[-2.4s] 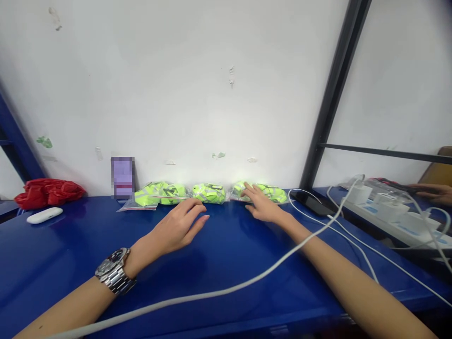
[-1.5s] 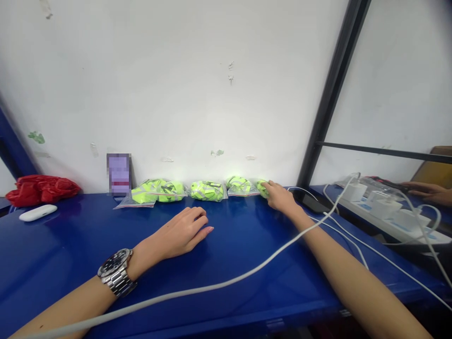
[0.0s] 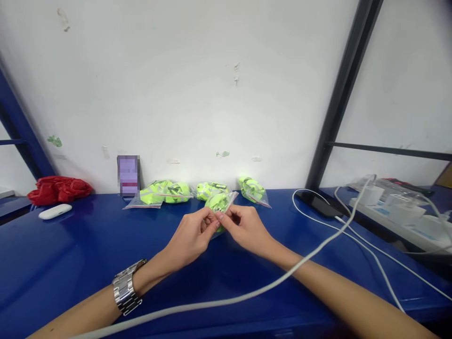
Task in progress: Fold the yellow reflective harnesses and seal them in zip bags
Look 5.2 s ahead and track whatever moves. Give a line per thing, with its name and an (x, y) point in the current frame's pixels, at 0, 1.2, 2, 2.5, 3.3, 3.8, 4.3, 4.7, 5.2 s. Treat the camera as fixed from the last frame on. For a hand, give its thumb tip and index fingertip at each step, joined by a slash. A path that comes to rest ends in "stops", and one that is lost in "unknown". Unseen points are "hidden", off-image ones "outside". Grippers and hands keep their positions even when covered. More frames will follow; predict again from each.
yellow reflective harness: (219, 204) (213, 206) (226, 204) (223, 214) (219, 206) (204, 204) (212, 220) (214, 225) (211, 228)
clear zip bag: (221, 206) (211, 205) (223, 205) (219, 214) (231, 207) (248, 191) (259, 182) (269, 196) (269, 196)
left hand: (221, 221)/(215, 229) (188, 194)/(185, 201) (204, 205)/(212, 204) (211, 221)/(217, 207) (209, 217)/(211, 212) (192, 208)/(182, 206) (200, 209)/(190, 214) (207, 209)/(200, 209) (195, 202)/(189, 204)
right hand: (218, 215)/(229, 226) (235, 199)/(234, 208) (251, 191)/(256, 206) (246, 194)/(249, 208) (259, 188)/(254, 194) unknown

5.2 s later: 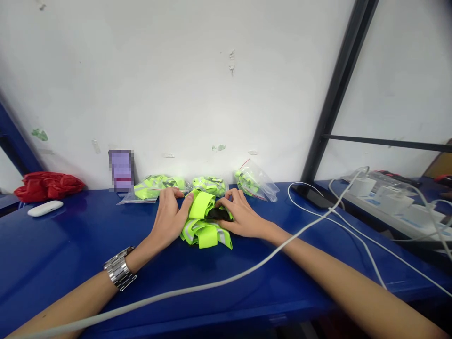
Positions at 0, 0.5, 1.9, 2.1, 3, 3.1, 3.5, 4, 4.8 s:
yellow reflective harness: (206, 219) (214, 169) (233, 162) (233, 176) (186, 182) (198, 195) (210, 206) (210, 189) (211, 193)
left hand: (190, 195)/(183, 197) (216, 221)/(222, 211) (171, 230)/(180, 226) (191, 232)/(199, 225) unknown
right hand: (217, 221)/(216, 208) (225, 144)/(232, 158) (276, 107)/(275, 106) (241, 106)/(244, 123) (198, 194)/(196, 199) (209, 227)/(203, 230) (225, 230)/(225, 234) (219, 229)/(217, 220) (217, 230)/(213, 223)

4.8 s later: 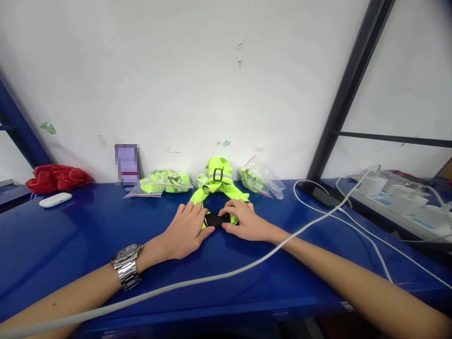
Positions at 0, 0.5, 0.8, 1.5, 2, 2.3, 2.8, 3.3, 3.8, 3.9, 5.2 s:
left hand: (214, 226)/(209, 217) (214, 228)/(209, 217) (214, 228)/(209, 216) (203, 233)/(211, 212) (198, 221)/(210, 209) (197, 219)/(212, 214) (196, 219)/(210, 214) (201, 221)/(218, 216) (200, 222)/(220, 216) (202, 220)/(220, 213) (202, 222)/(198, 224)
right hand: (224, 225)/(219, 218) (225, 228)/(222, 221) (225, 227)/(222, 221) (240, 229)/(223, 211) (231, 227)/(227, 198) (233, 232)/(228, 198) (234, 233)/(228, 198) (232, 235)/(225, 197) (225, 238)/(222, 197) (227, 236)/(223, 197) (229, 230)/(228, 195)

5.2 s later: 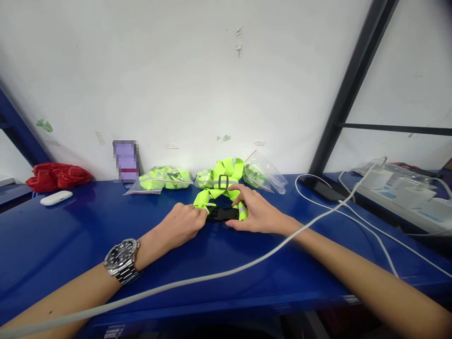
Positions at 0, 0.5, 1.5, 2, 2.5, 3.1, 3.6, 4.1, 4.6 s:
yellow reflective harness: (222, 189) (221, 190) (224, 185) (223, 182) (222, 176) (230, 181) (228, 183) (226, 187) (226, 187)
left hand: (201, 219)/(198, 220) (200, 219)/(199, 224) (193, 199)/(191, 199) (223, 204)/(236, 221) (218, 180)/(213, 178) (225, 189)/(223, 186) (205, 207)/(211, 207) (212, 211)/(211, 216) (210, 214)/(214, 218)
right hand: (229, 226)/(227, 191) (228, 229)/(226, 198) (237, 209)/(237, 195) (230, 202)/(234, 193) (231, 216)/(231, 213) (238, 187)/(238, 183) (242, 200)/(237, 201) (239, 212)/(231, 209) (219, 208)/(217, 207)

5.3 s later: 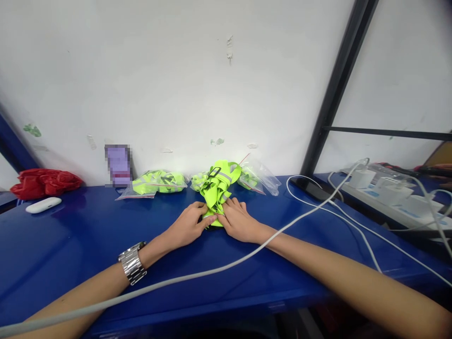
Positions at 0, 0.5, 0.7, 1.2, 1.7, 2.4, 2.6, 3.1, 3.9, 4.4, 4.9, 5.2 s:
yellow reflective harness: (218, 191) (219, 192) (216, 193) (214, 195) (215, 191) (216, 198) (216, 199) (218, 207) (220, 201) (222, 202) (219, 203) (215, 209)
left hand: (217, 215)/(210, 223) (219, 231)/(226, 212) (219, 232)/(225, 211) (214, 232)/(217, 214) (210, 224)/(212, 215) (212, 221)/(217, 219) (213, 219)/(214, 220) (223, 214)/(206, 224) (216, 208)/(208, 205) (207, 224)/(217, 214) (214, 216)/(210, 216) (214, 210)/(202, 219)
right hand: (218, 213)/(219, 213) (219, 218)/(226, 218) (216, 221)/(221, 214) (224, 233)/(221, 215) (220, 221)/(223, 220) (217, 222)/(220, 221) (218, 217)/(222, 221) (220, 215)/(220, 215) (218, 231)/(217, 216) (221, 220)/(221, 217) (218, 230)/(218, 214) (218, 221)/(217, 212)

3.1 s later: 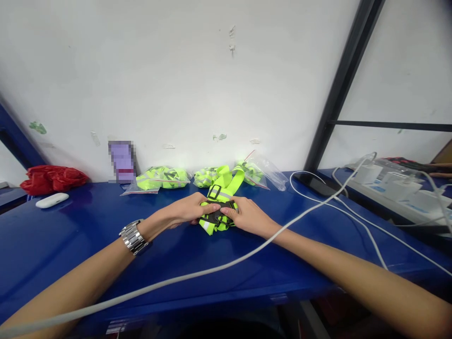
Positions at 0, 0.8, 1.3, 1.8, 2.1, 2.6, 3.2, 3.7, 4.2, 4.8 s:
yellow reflective harness: (220, 202) (222, 196) (224, 197) (222, 198) (218, 203) (216, 207) (218, 203) (220, 201) (216, 204) (213, 216)
left hand: (226, 208)/(209, 218) (219, 202)/(211, 200) (210, 218)/(220, 208) (216, 210)/(213, 210) (216, 205)/(205, 213) (217, 201)/(199, 207) (209, 194)/(210, 196) (212, 222)/(220, 201) (216, 204)/(212, 197) (215, 196)/(208, 209)
right hand: (222, 209)/(223, 209) (221, 225)/(220, 211) (224, 214)/(224, 211) (221, 224)/(221, 208) (221, 216)/(219, 207) (220, 210)/(216, 200) (222, 225)/(219, 203) (222, 217)/(220, 206) (221, 210)/(218, 202) (222, 204)/(218, 194)

